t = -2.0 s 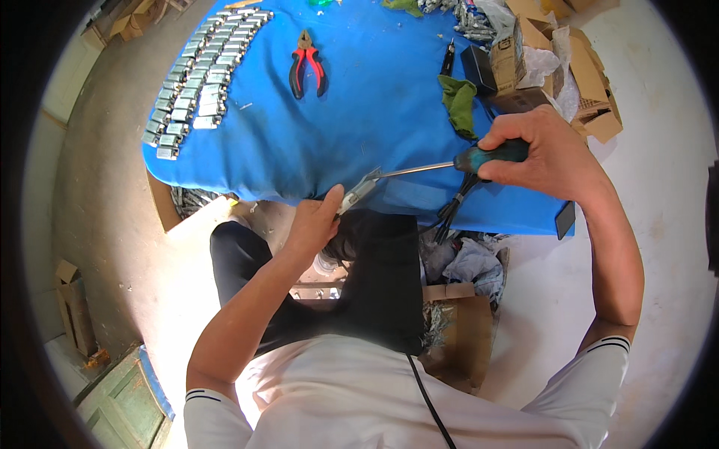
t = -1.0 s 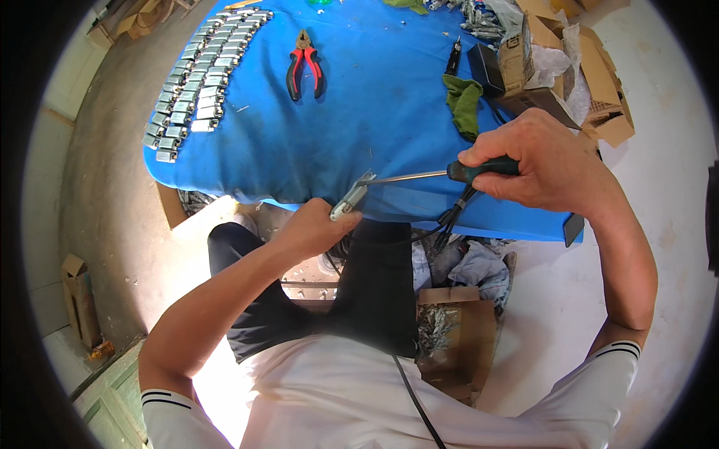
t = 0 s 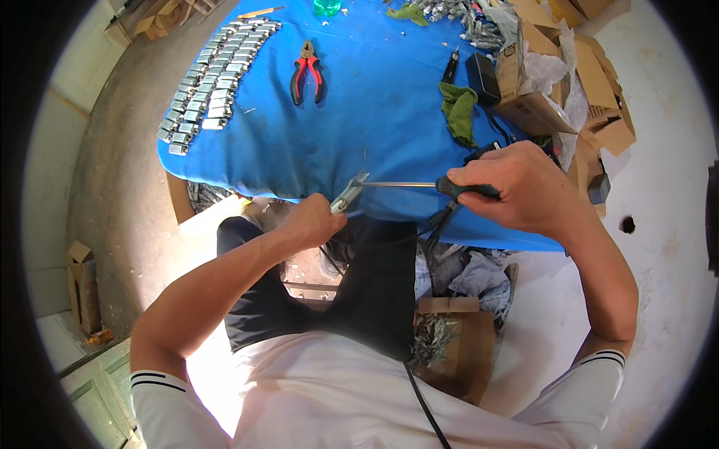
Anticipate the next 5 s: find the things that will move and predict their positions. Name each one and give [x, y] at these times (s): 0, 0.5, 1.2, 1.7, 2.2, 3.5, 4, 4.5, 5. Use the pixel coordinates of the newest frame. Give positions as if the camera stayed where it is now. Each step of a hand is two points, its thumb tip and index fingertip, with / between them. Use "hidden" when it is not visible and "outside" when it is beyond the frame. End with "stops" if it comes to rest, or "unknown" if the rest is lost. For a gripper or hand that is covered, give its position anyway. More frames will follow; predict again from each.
green-handled screwdriver: [434, 185] [434, 183] [437, 194] [425, 205] [375, 248] [418, 222] [415, 217] [375, 205] [368, 227]
silver metal toggle latch: [348, 195] [351, 196] [343, 196] [340, 195] [334, 184] [322, 194] [322, 196] [318, 209] [319, 231]
left hand: [340, 217]/[319, 227] [343, 217]/[321, 228] [351, 214]/[322, 233] [342, 214]/[325, 233] [343, 207]/[338, 226] [336, 202]/[332, 235] [346, 202]/[344, 234] [341, 212]/[354, 254] [342, 225]/[367, 257]
right hand: [471, 197]/[468, 187] [473, 193]/[461, 177] [474, 204]/[461, 188] [455, 222]/[442, 202] [400, 271]/[388, 257] [452, 242]/[442, 219] [450, 226]/[437, 216] [375, 252]/[383, 244] [363, 277]/[387, 267]

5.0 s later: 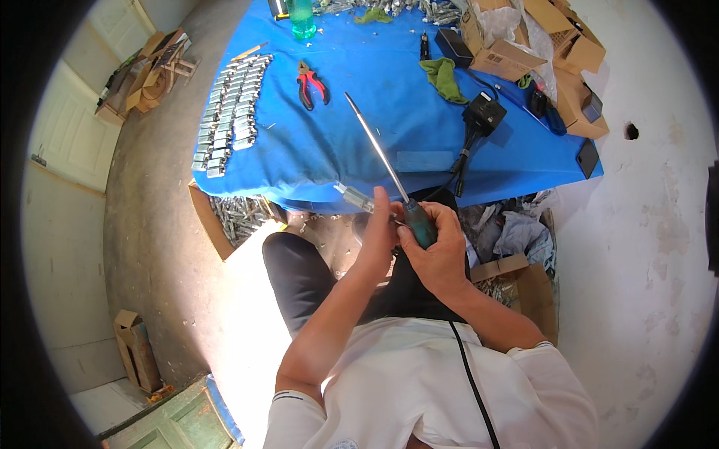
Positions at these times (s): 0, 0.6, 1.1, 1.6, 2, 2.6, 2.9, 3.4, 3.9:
green-handled screwdriver: [398, 183] [410, 172] [426, 143] [438, 133] [442, 134] [451, 145] [467, 136] [432, 110] [395, 90]
silver metal toggle latch: [358, 200] [362, 201] [371, 206] [369, 206] [372, 201] [376, 207] [385, 205] [386, 186] [373, 166]
left hand: [376, 189]/[405, 214] [380, 187]/[408, 206] [384, 186]/[408, 202] [373, 187]/[412, 209] [358, 185]/[401, 203] [361, 193]/[397, 197] [338, 199]/[385, 206] [351, 188]/[380, 210] [345, 175]/[370, 189]
right hand: [407, 228]/[424, 212] [411, 216]/[425, 203] [422, 194]/[432, 180] [425, 185]/[431, 171] [424, 186]/[433, 174] [429, 188]/[433, 183] [443, 180]/[449, 171] [426, 157]/[431, 145] [402, 133]/[401, 120]

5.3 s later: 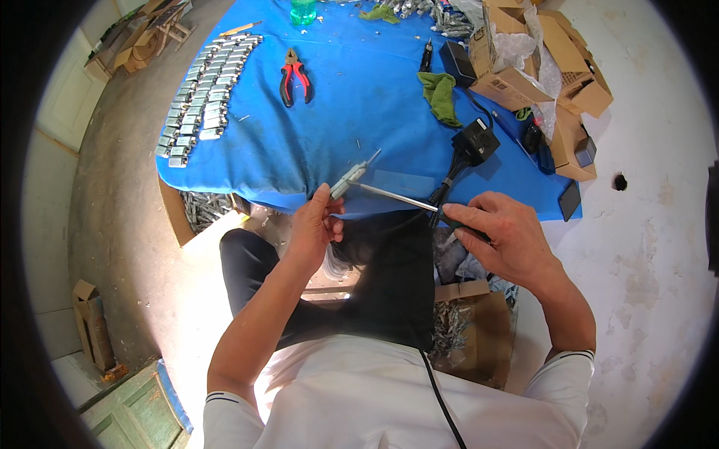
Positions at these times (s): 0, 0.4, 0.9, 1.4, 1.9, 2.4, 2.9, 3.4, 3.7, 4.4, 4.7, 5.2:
green-handled screwdriver: [429, 208] [425, 203] [418, 190] [415, 183] [423, 204] [414, 194] [397, 187] [402, 173] [413, 198] [409, 157] [410, 165] [398, 159]
silver metal toggle latch: [348, 181] [349, 180] [349, 180] [343, 182] [341, 187] [336, 175] [336, 177] [329, 173] [335, 177] [335, 177] [338, 178] [344, 179]
left hand: [322, 185]/[341, 203] [323, 185]/[340, 204] [322, 185]/[344, 204] [320, 188]/[343, 208] [314, 190]/[330, 210] [318, 190]/[331, 207] [314, 186]/[329, 217] [314, 186]/[323, 222] [323, 192]/[327, 226] [311, 179]/[313, 218] [317, 185]/[322, 219] [325, 191]/[327, 218]
right hand: [465, 232]/[453, 214] [463, 230]/[446, 210] [453, 209]/[437, 195] [457, 197]/[441, 184] [454, 211]/[444, 202] [442, 216]/[431, 193] [428, 202]/[425, 189] [439, 184]/[424, 168] [445, 207]/[436, 193] [456, 171]/[432, 152] [452, 176]/[432, 157] [443, 163]/[420, 148]

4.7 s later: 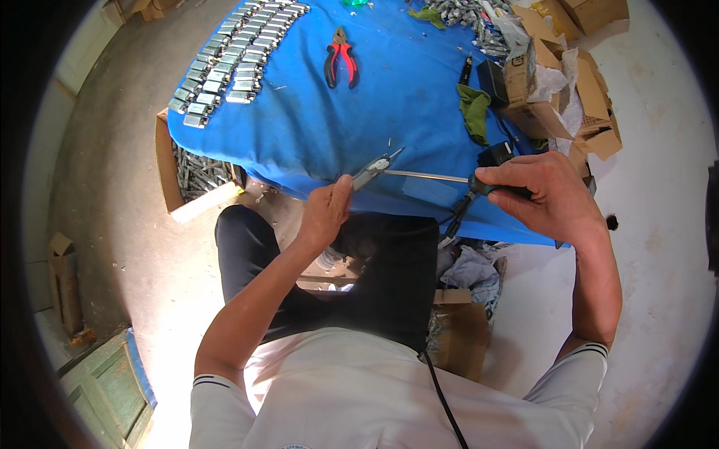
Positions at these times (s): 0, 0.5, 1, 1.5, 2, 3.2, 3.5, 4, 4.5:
green-handled screwdriver: [463, 180] [454, 172] [449, 158] [447, 151] [452, 158] [455, 195] [452, 179] [441, 201] [434, 212]
silver metal toggle latch: [370, 172] [374, 174] [380, 178] [380, 179] [379, 186] [366, 183] stops
left hand: [348, 175]/[344, 210] [355, 183]/[347, 210] [363, 188]/[355, 206] [360, 187]/[352, 210] [355, 188]/[350, 215] [341, 173]/[331, 210] [329, 166]/[331, 210] [329, 167]/[344, 207] [325, 172]/[336, 205]
right hand: [499, 198]/[487, 177] [495, 185]/[478, 166] [494, 161]/[473, 146] [489, 147]/[473, 138] [491, 161]/[476, 144] [481, 203]/[474, 194] [482, 188]/[472, 172] [471, 228]/[465, 207] [464, 239]/[458, 221]

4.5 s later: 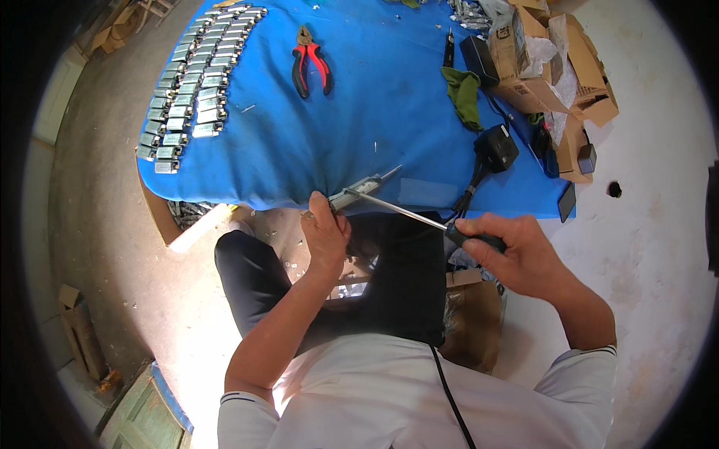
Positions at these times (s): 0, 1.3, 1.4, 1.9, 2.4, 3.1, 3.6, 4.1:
green-handled screwdriver: [436, 224] [406, 236] [399, 240] [393, 290] [385, 335] [382, 347] [419, 335] [439, 355]
silver metal toggle latch: [355, 192] [346, 182] [343, 183] [314, 206] [306, 244] [314, 278] [344, 242] [333, 276]
left hand: [313, 190]/[332, 222] [312, 187]/[319, 224] [304, 185]/[318, 222] [289, 203]/[331, 221] [304, 235]/[351, 256] [319, 289]/[360, 280] [336, 276]/[356, 299] [313, 285]/[341, 288]
right hand: [471, 251]/[463, 231] [440, 250]/[425, 240] [434, 253]/[416, 246] [436, 314]/[405, 297] [419, 363]/[394, 340] [401, 378]/[393, 348] [427, 363]/[435, 341] [459, 379]/[453, 353]

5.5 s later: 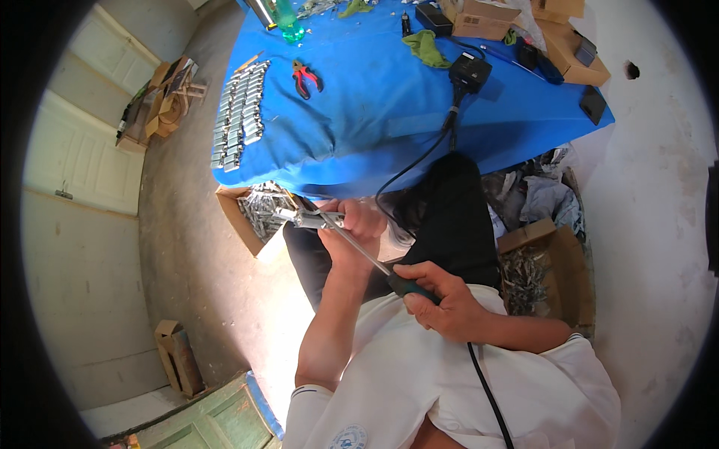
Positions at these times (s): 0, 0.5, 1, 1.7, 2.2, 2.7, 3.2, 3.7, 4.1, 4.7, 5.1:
green-handled screwdriver: [381, 266] [367, 265] [402, 254] [421, 232] [418, 224] [412, 215] [393, 118] [394, 144] [388, 167] [384, 176] [379, 152]
silver metal toggle latch: [310, 219] [303, 214] [316, 219] [349, 222] [349, 205] [354, 215] [349, 126] [353, 131] [349, 134] [346, 141] [337, 125]
left hand: [332, 197]/[347, 228] [323, 190]/[340, 223] [325, 212]/[339, 230] [336, 220]/[359, 247] [337, 211]/[354, 248] [344, 220]/[360, 255] [346, 133]/[356, 166] [347, 139]/[358, 168] [347, 144]/[361, 173] [345, 150]/[358, 180] [338, 133]/[353, 162]
right hand: [412, 302]/[399, 273] [398, 287]/[380, 269] [428, 293]/[417, 252] [454, 251]/[444, 235] [450, 246]/[440, 219] [452, 224]/[449, 208] [422, 122]/[411, 111] [413, 151]/[403, 147] [401, 188]/[396, 163] [402, 210]/[393, 176] [399, 177]/[389, 149]

